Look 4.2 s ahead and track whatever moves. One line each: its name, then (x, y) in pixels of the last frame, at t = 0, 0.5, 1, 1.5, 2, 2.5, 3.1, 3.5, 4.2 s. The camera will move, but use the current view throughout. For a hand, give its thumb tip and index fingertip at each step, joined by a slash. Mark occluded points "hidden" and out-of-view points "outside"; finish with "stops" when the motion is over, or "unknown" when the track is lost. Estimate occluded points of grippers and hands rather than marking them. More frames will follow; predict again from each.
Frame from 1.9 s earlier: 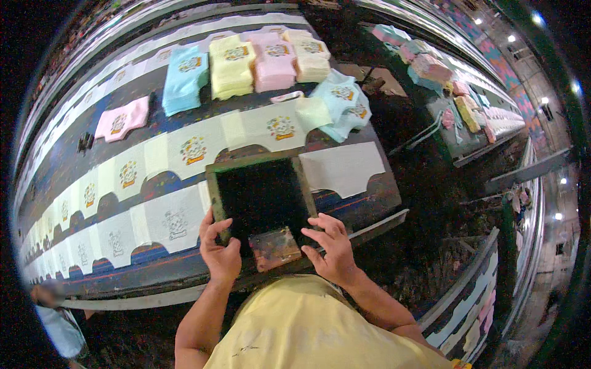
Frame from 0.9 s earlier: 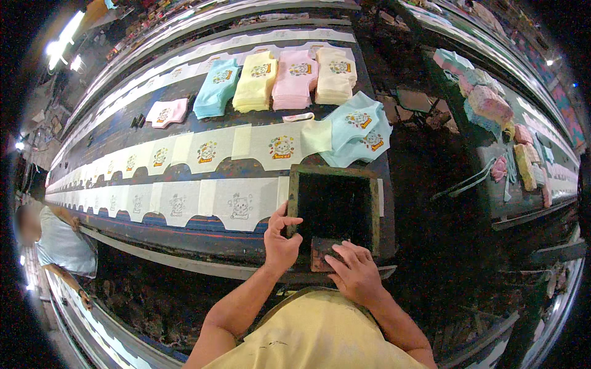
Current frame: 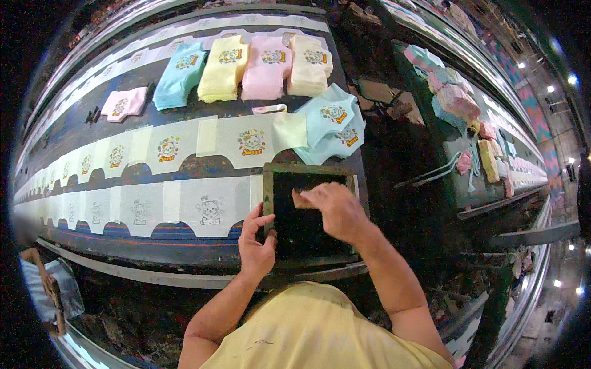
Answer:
wooden screen printing frame: (309, 212) (308, 216) (270, 139) (410, 181) (470, 188) (488, 229) (497, 290) (482, 331) (460, 326)
ink-stained wooden squeegee: (312, 198) (306, 256) (278, 197) (393, 227) (453, 213) (477, 234) (493, 285) (484, 316) (464, 309)
left hand: (270, 234)/(272, 218) (272, 239)/(275, 221) (233, 222)/(208, 197) (380, 232)/(371, 199) (454, 193)/(458, 173) (484, 216)/(488, 207) (500, 269)/(505, 268) (489, 311)/(491, 315) (471, 310)/(472, 316)
right hand: (321, 207)/(306, 195) (311, 274)/(300, 258) (406, 274)/(412, 266) (445, 287)/(450, 282) (466, 274)/(468, 272) (470, 280)/(470, 279) (481, 311)/(482, 311) (474, 336)/(466, 343) (451, 323)/(444, 332)

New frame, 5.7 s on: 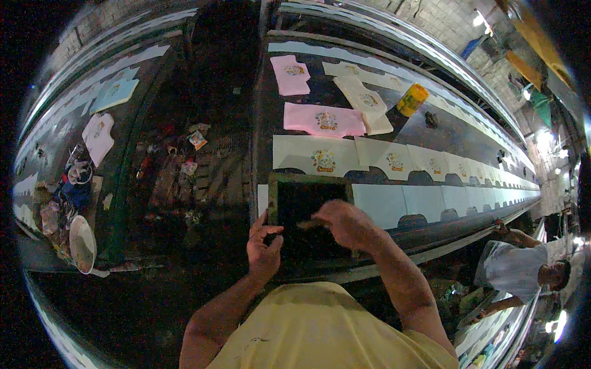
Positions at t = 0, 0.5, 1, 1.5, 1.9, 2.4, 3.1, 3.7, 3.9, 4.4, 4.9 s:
wooden screen printing frame: (312, 224) (312, 223) (315, 221) (382, 216) (381, 217) (381, 217) (382, 218) (402, 214) (421, 212) (427, 212) (426, 213)
ink-stained wooden squeegee: (317, 222) (316, 243) (317, 262) (381, 252) (388, 251) (392, 228) (390, 240) (405, 249) (423, 243) (435, 239) (437, 211)
left hand: (279, 240)/(280, 230) (276, 236)/(275, 220) (278, 242)/(282, 225) (350, 237)/(353, 222) (352, 236)/(354, 222) (355, 233)/(353, 221) (355, 237)/(354, 220) (375, 238)/(379, 224) (397, 234)/(400, 221) (411, 231)/(412, 218) (410, 230)/(409, 218)
right hand: (330, 225)/(317, 217) (328, 251)/(311, 237) (342, 263)/(346, 245) (405, 251)/(412, 236) (392, 263)/(389, 251) (401, 230)/(391, 222) (396, 246)/(384, 234) (423, 244)/(428, 230) (438, 241)/(442, 229) (437, 253)/(437, 241) (444, 211)/(436, 206)

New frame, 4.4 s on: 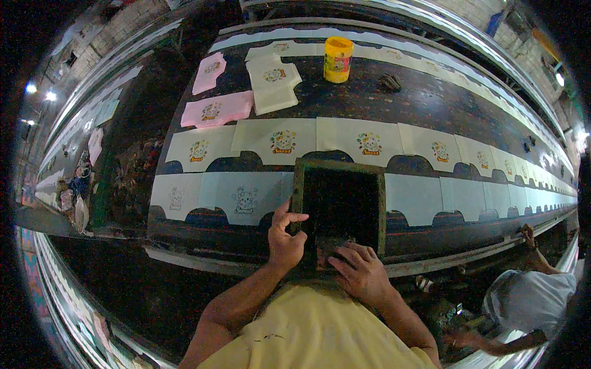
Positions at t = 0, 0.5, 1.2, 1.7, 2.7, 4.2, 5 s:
wooden screen printing frame: (339, 212) (338, 213) (342, 212) (368, 209) (413, 211) (431, 207) (462, 211)
ink-stained wooden squeegee: (335, 254) (340, 211) (335, 254) (369, 254) (423, 250) (436, 247) (471, 241)
left hand: (303, 235)/(304, 217) (302, 232)/(302, 216) (308, 231)/(304, 211) (329, 234)/(334, 218) (384, 232)/(389, 216) (402, 232)/(409, 216) (445, 228)/(449, 214)
right hand: (340, 276)/(332, 258) (356, 214)/(340, 204) (347, 269)/(331, 250) (398, 258)/(407, 242) (427, 258)/(418, 244) (458, 247)/(465, 232) (471, 252)/(469, 238)

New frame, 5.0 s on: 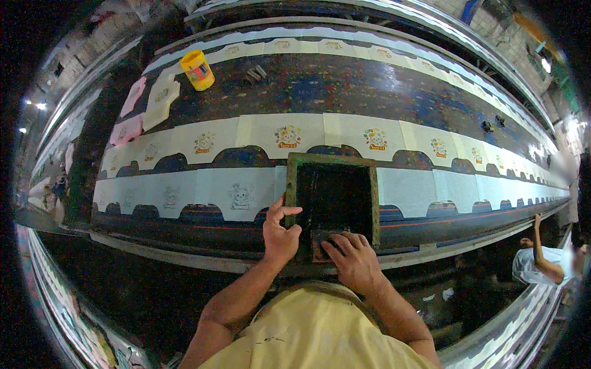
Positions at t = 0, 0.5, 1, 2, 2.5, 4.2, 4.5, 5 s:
wooden screen printing frame: (332, 207) (329, 205) (329, 205) (336, 202) (407, 204) (405, 208) (432, 198) (456, 202)
ink-stained wooden squeegee: (331, 247) (333, 189) (331, 181) (337, 245) (410, 239) (414, 242) (435, 235) (468, 230)
left hand: (293, 228)/(297, 210) (315, 296)/(334, 282) (269, 244)/(261, 229) (297, 227)/(301, 208) (377, 223)/(382, 208) (377, 225)/(381, 206) (402, 219)/(410, 207) (438, 218)/(442, 205)
right hand: (333, 262)/(324, 243) (352, 196)/(328, 189) (348, 191)/(331, 176) (359, 256)/(363, 236) (432, 245)/(440, 228) (421, 258)/(418, 241) (455, 240)/(460, 226) (473, 242)/(478, 229)

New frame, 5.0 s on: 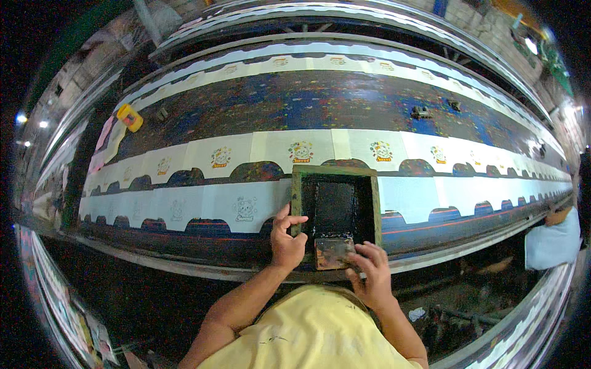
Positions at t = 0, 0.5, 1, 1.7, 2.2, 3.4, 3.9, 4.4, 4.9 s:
wooden screen printing frame: (335, 216) (335, 217) (335, 217) (338, 213) (411, 212) (411, 211) (410, 212) (445, 205) (459, 205)
ink-stained wooden squeegee: (334, 254) (337, 248) (335, 191) (338, 256) (415, 246) (418, 205) (418, 244) (448, 237) (470, 232)
left hand: (300, 235)/(303, 220) (300, 236)/(301, 220) (300, 233)/(298, 215) (300, 237)/(304, 220) (381, 230)/(387, 217) (382, 224)/(382, 205) (384, 229)/(385, 211) (419, 223)/(425, 211) (442, 222)/(445, 210)
right hand: (349, 270)/(351, 253) (350, 252)/(335, 241) (346, 201)/(326, 189) (360, 261)/(362, 243) (438, 244)/(443, 230) (426, 216)/(416, 202) (423, 258)/(419, 241) (466, 240)/(470, 226) (474, 245)/(476, 232)

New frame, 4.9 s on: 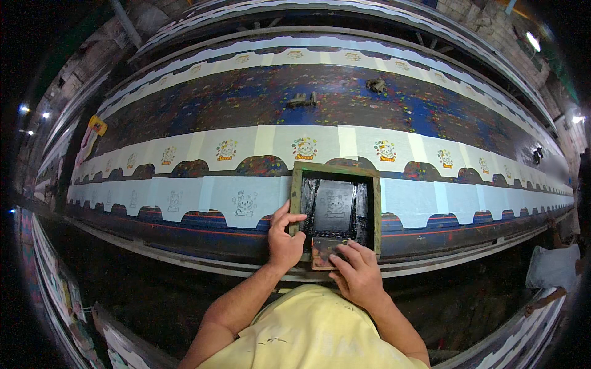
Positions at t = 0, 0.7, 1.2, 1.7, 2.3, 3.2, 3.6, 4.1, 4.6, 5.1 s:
wooden screen printing frame: (334, 214) (336, 214) (335, 215) (336, 213) (414, 213) (410, 212) (411, 213) (408, 214) (456, 211) (460, 212)
ink-stained wooden squeegee: (330, 255) (341, 184) (333, 243) (336, 255) (414, 249) (418, 197) (416, 214) (414, 248) (457, 244) (468, 241)
left hand: (298, 233)/(302, 218) (298, 225)/(299, 208) (300, 228)/(300, 210) (298, 232)/(303, 216) (379, 231)/(385, 219) (379, 231)/(384, 219) (380, 232)/(387, 220) (377, 231)/(384, 218) (430, 228)/(436, 217) (439, 228)/(444, 216)
right hand: (337, 272)/(337, 256) (355, 194)/(341, 181) (343, 257)/(332, 239) (364, 258)/(372, 241) (428, 260)/(433, 246) (430, 200)/(421, 192) (426, 227)/(417, 211) (420, 263)/(419, 248) (471, 244)/(477, 230) (471, 250)/(471, 238)

